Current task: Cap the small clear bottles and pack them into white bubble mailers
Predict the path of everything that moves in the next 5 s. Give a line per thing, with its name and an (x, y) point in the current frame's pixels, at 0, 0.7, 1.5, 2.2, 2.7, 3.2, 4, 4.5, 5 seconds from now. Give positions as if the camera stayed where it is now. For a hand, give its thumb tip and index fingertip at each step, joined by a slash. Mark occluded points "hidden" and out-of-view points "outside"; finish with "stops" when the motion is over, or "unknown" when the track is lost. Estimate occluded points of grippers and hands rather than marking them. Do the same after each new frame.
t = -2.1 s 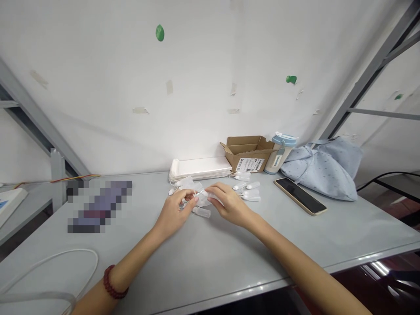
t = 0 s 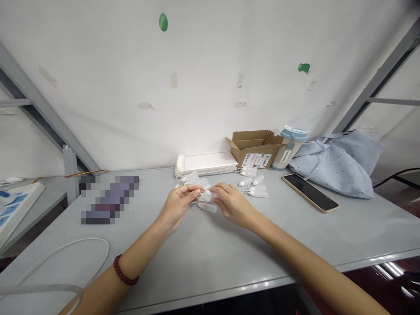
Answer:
small clear bottle with white cap: (207, 194) (207, 194) (208, 195) (208, 195) (207, 196) (194, 186) (194, 181) (195, 181) hidden
small clear bottle with white cap: hidden hidden hidden hidden hidden hidden (251, 173) (236, 173) (219, 188)
left hand: (201, 191)/(202, 189) (202, 190)/(203, 190) (206, 194)/(206, 196) (203, 194)/(205, 198) (203, 194)/(204, 203) (189, 184)/(190, 190) (183, 186)/(186, 185) (185, 184)/(188, 183) (197, 189)/(200, 186)
right hand: (214, 198)/(208, 193) (214, 197)/(207, 192) (215, 198)/(207, 194) (218, 196)/(209, 193) (217, 197)/(208, 194) (228, 181)/(224, 174) (250, 173)/(245, 168) (234, 177)/(231, 172) (219, 190)/(215, 187)

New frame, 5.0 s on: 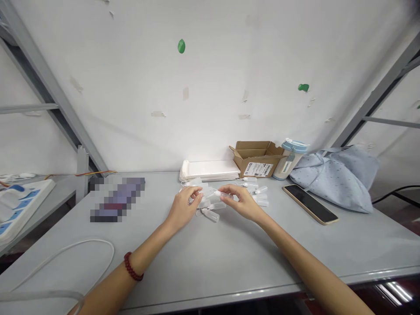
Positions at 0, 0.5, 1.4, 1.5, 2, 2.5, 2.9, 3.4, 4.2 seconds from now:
small clear bottle with white cap: (222, 194) (220, 198) (218, 198) (218, 199) (217, 202) (217, 197) (216, 199) (201, 190) (202, 189)
left hand: (201, 194)/(204, 191) (206, 194)/(206, 202) (206, 196)/(208, 202) (206, 197)/(208, 202) (207, 199)/(208, 207) (207, 198)/(210, 200) (206, 197)/(208, 201) (196, 191)/(196, 194) (193, 195)/(197, 196)
right hand: (222, 196)/(218, 193) (219, 201)/(216, 197) (218, 200)/(215, 198) (218, 201)/(214, 199) (217, 204)/(214, 202) (218, 200)/(215, 197) (218, 201)/(214, 198) (233, 185)/(230, 183) (249, 185)/(243, 183)

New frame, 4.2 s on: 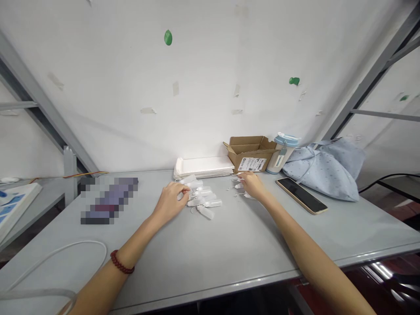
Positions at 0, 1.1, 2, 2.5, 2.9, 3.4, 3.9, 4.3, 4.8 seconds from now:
small clear bottle with white cap: hidden (244, 181) (221, 194) (219, 199) (218, 198) (217, 198) (217, 200) (216, 203) (211, 188)
left hand: (187, 193)/(191, 193) (187, 190)/(190, 187) (203, 198)/(205, 193) (207, 198)/(207, 207) (206, 197)/(207, 207) (206, 196)/(207, 206) (207, 199)/(207, 208) (208, 203)/(208, 212) (197, 188)/(199, 194)
right hand: (243, 180)/(237, 178) (246, 182)/(240, 179) (220, 185)/(217, 185) (216, 188)/(214, 190) (216, 188)/(214, 190) (215, 187)/(213, 191) (214, 188)/(213, 193) (211, 191)/(211, 197) (215, 190)/(210, 187)

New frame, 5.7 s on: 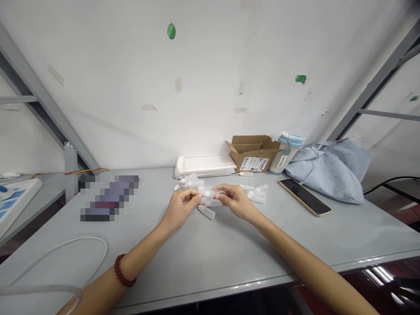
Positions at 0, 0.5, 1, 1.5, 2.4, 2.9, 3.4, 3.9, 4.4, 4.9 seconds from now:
small clear bottle with white cap: (211, 193) (200, 186) (195, 185) (195, 184) hidden hidden hidden hidden hidden hidden
small clear bottle with white cap: (246, 174) (246, 176) (246, 177) (246, 178) (238, 173) (220, 183) (217, 188) stops
left hand: (202, 196)/(200, 203) (195, 187)/(194, 194) (190, 188)/(190, 189) (188, 185)/(189, 187) (187, 183)/(189, 183) (197, 189)/(199, 188) (199, 191)/(201, 193) (202, 191)/(205, 198) stops
right hand: (215, 195)/(211, 193) (236, 173)/(233, 173) (243, 178)/(242, 173) (250, 179)/(246, 176) (239, 174)/(237, 171) (224, 183)/(221, 182) (222, 187)/(219, 187) stops

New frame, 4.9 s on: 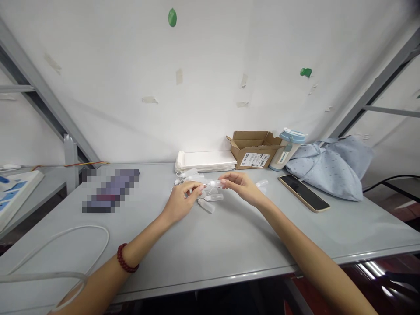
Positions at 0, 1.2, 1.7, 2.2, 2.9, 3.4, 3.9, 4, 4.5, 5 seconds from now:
small clear bottle with white cap: (217, 184) (215, 187) (214, 189) (215, 186) (214, 188) (210, 191) (208, 188) (208, 189) (215, 199) (215, 199)
left hand: (203, 186)/(206, 192) (203, 191)/(206, 198) (203, 192)/(206, 201) (202, 187)/(204, 193) (202, 190)/(203, 196) (198, 193)/(197, 200) (201, 200)/(197, 210) (202, 200)/(199, 211) (205, 203)/(201, 213) (205, 198)/(193, 209)
right hand: (223, 181)/(218, 182) (219, 183)/(217, 186) (217, 184)/(215, 188) (219, 182)/(217, 185) (218, 185)/(216, 188) (226, 181)/(224, 183) (244, 175)/(238, 176) (249, 177)/(241, 177) (260, 182)/(248, 179) (259, 182)/(250, 181)

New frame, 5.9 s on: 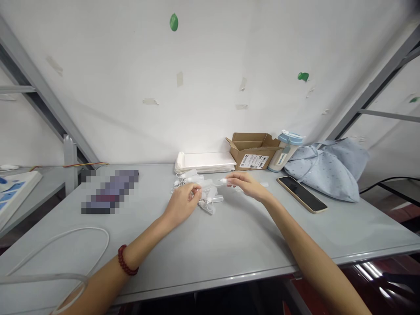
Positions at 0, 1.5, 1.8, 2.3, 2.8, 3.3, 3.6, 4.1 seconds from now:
small clear bottle with white cap: (229, 181) (223, 186) (221, 189) (220, 188) (217, 191) (216, 193) (215, 198) (214, 198)
left hand: (201, 190)/(202, 193) (204, 190)/(205, 196) (205, 192)/(206, 197) (200, 191)/(204, 196) (205, 192)/(209, 195) (205, 194)/(210, 198) (206, 199)/(211, 204) (207, 199)/(212, 203)
right hand: (230, 180)/(225, 184) (225, 185)/(219, 189) (222, 186)/(217, 191) (222, 186)/(217, 190) (220, 187)/(215, 191) (218, 190)/(215, 195) (216, 195)/(214, 199) (215, 194)/(213, 199)

